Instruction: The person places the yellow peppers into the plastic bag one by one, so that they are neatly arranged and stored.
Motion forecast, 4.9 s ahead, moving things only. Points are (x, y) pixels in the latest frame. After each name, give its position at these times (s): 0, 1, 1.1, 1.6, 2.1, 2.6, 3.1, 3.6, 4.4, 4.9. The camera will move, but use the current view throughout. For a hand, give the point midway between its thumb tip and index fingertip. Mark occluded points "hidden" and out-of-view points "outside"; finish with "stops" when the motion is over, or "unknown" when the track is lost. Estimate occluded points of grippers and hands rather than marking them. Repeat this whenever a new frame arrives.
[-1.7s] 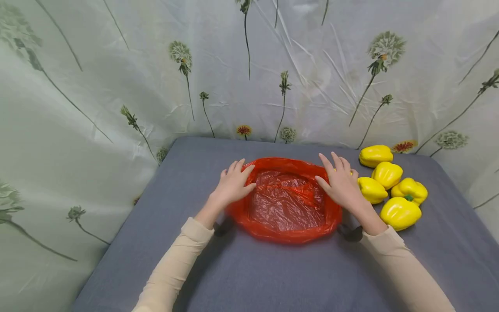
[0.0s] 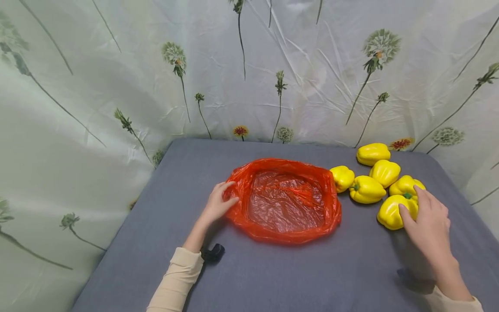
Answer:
yellow bell pepper: (396, 211) (394, 211) (394, 211) (392, 211) (390, 208) (384, 205) (368, 202) (342, 194) (297, 183) (276, 185)
right hand: (409, 196) (410, 208) (408, 209) (405, 209) (402, 206) (396, 203) (378, 199) (351, 191) (303, 178) (279, 178)

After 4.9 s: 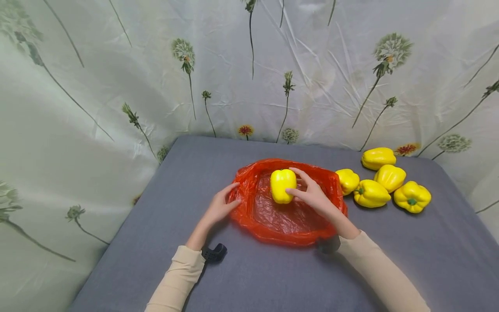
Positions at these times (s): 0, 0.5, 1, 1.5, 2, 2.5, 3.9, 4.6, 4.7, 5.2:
yellow bell pepper: (283, 185) (273, 181) (270, 180) stops
right hand: (286, 178) (276, 174) (275, 173) (272, 178) (271, 180) (271, 179) (293, 179) (334, 179) (341, 179) (372, 179)

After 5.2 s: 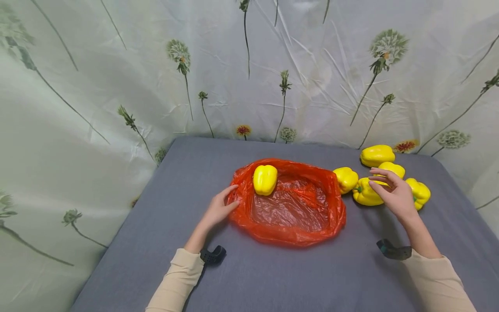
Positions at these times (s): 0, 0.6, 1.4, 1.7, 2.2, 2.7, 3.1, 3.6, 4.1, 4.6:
yellow bell pepper: (368, 192) (368, 192) (371, 194) (372, 197) (367, 197) (367, 193) (362, 187) (352, 181) (331, 181) (311, 185)
right hand: (370, 177) (370, 187) (367, 196) (369, 198) (368, 193) (373, 187) (371, 181) (361, 176) (339, 175) (317, 179)

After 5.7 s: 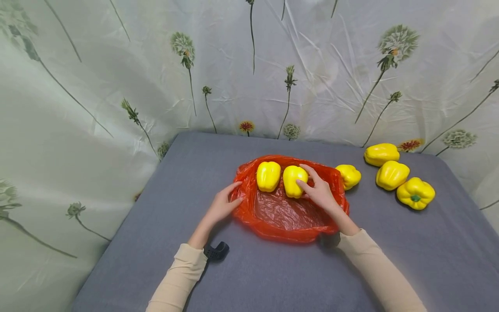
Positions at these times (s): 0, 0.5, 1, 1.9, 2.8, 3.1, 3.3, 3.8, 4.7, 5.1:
right hand: (296, 173) (295, 170) (296, 173) (294, 175) (295, 178) (298, 178) (301, 179) (319, 173) (353, 157) (350, 157)

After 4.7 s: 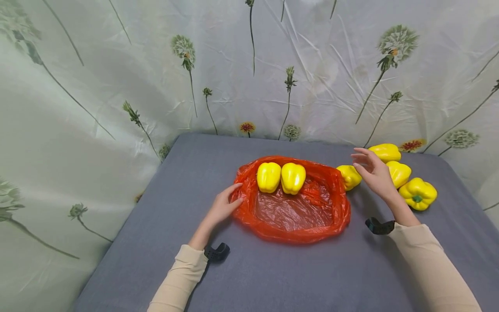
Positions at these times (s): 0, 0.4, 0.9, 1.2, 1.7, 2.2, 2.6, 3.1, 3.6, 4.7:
yellow bell pepper: (349, 177) (349, 177) (352, 184) (357, 188) (358, 191) (358, 193) (361, 190) (362, 182) (349, 187) (319, 188)
right hand: (353, 157) (350, 158) (351, 171) (354, 177) (353, 184) (358, 187) (363, 183) (370, 175) (357, 180) (321, 180)

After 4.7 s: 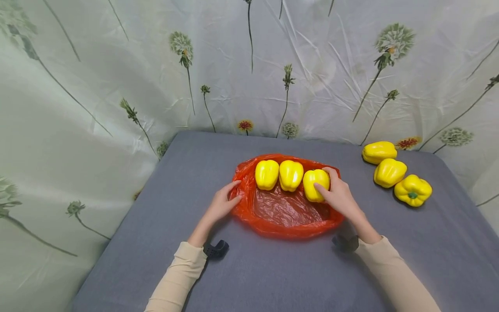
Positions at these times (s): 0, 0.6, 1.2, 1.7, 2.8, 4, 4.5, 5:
right hand: (318, 178) (315, 176) (317, 179) (316, 178) (349, 175) (426, 169) (438, 173) (427, 176)

